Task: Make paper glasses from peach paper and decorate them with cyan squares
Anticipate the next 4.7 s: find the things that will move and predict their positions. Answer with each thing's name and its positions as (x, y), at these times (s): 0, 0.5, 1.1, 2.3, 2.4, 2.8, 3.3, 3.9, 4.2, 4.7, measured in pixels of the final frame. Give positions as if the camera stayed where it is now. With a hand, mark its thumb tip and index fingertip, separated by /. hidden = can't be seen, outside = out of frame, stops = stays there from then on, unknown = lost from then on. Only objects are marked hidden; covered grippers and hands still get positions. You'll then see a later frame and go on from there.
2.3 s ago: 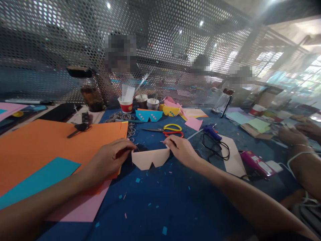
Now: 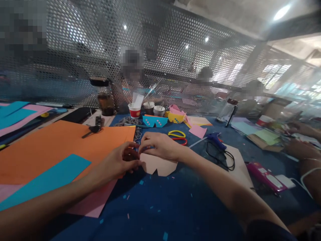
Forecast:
peach paper glasses: (158, 165) (147, 156) (154, 143) (142, 156) (142, 157) (141, 158) (147, 149) (152, 156) (152, 160) (154, 156)
left hand: (143, 159)/(139, 149) (144, 152)/(136, 157) (137, 152)/(132, 154) (126, 151)/(122, 162) (125, 152)/(120, 163) (127, 151)/(123, 162) (131, 143)/(131, 151) (134, 147)/(138, 142) (135, 153)/(140, 151) (135, 151)/(138, 152)
right hand: (142, 152)/(140, 155) (135, 153)/(136, 151) (138, 149)/(137, 151) (133, 151)/(135, 152) (132, 152)/(135, 154) (133, 152)/(136, 153) (149, 145)/(151, 137) (165, 150)/(165, 151) (166, 152)/(165, 153) (172, 146)/(166, 145)

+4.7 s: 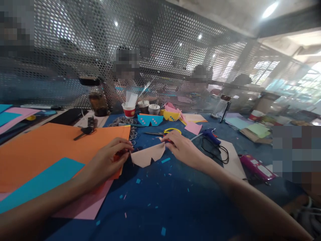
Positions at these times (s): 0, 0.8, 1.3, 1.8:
left hand: (130, 150)/(133, 152) (132, 149)/(136, 145) stops

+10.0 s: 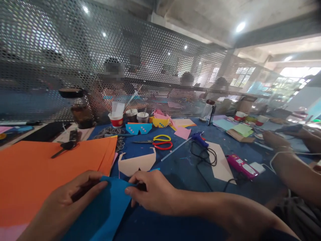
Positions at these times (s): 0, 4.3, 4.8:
right hand: (125, 192)/(126, 193) (127, 184)/(130, 188) (128, 179)/(131, 188)

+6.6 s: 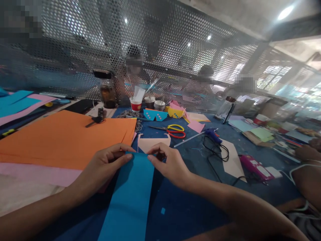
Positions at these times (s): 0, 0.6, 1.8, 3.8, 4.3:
cyan paper strip: (131, 197) (131, 192) (123, 178) hidden (99, 177)
scissors with red and yellow handles: (168, 130) (168, 130) (177, 121) (164, 168) (155, 181)
left hand: (136, 155)/(134, 154) (140, 160)/(140, 161) (132, 147)/(136, 147) unknown
right hand: (149, 156)/(147, 154) (151, 153)/(151, 152) (181, 128)/(184, 127) (168, 181)/(170, 176) (163, 178)/(157, 162)

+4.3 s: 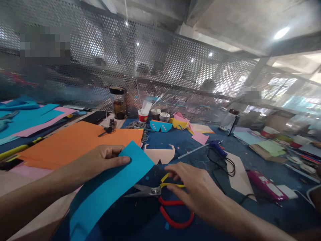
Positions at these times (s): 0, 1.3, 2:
cyan paper strip: (110, 184) (109, 184) (118, 193)
scissors with red and yellow handles: (160, 192) (163, 193) (183, 144)
left hand: (134, 158)/(137, 157) (121, 162)/(123, 154) (130, 173)/(133, 166)
right hand: (168, 189)/(162, 172) (184, 189)/(176, 188) (195, 145)/(191, 143)

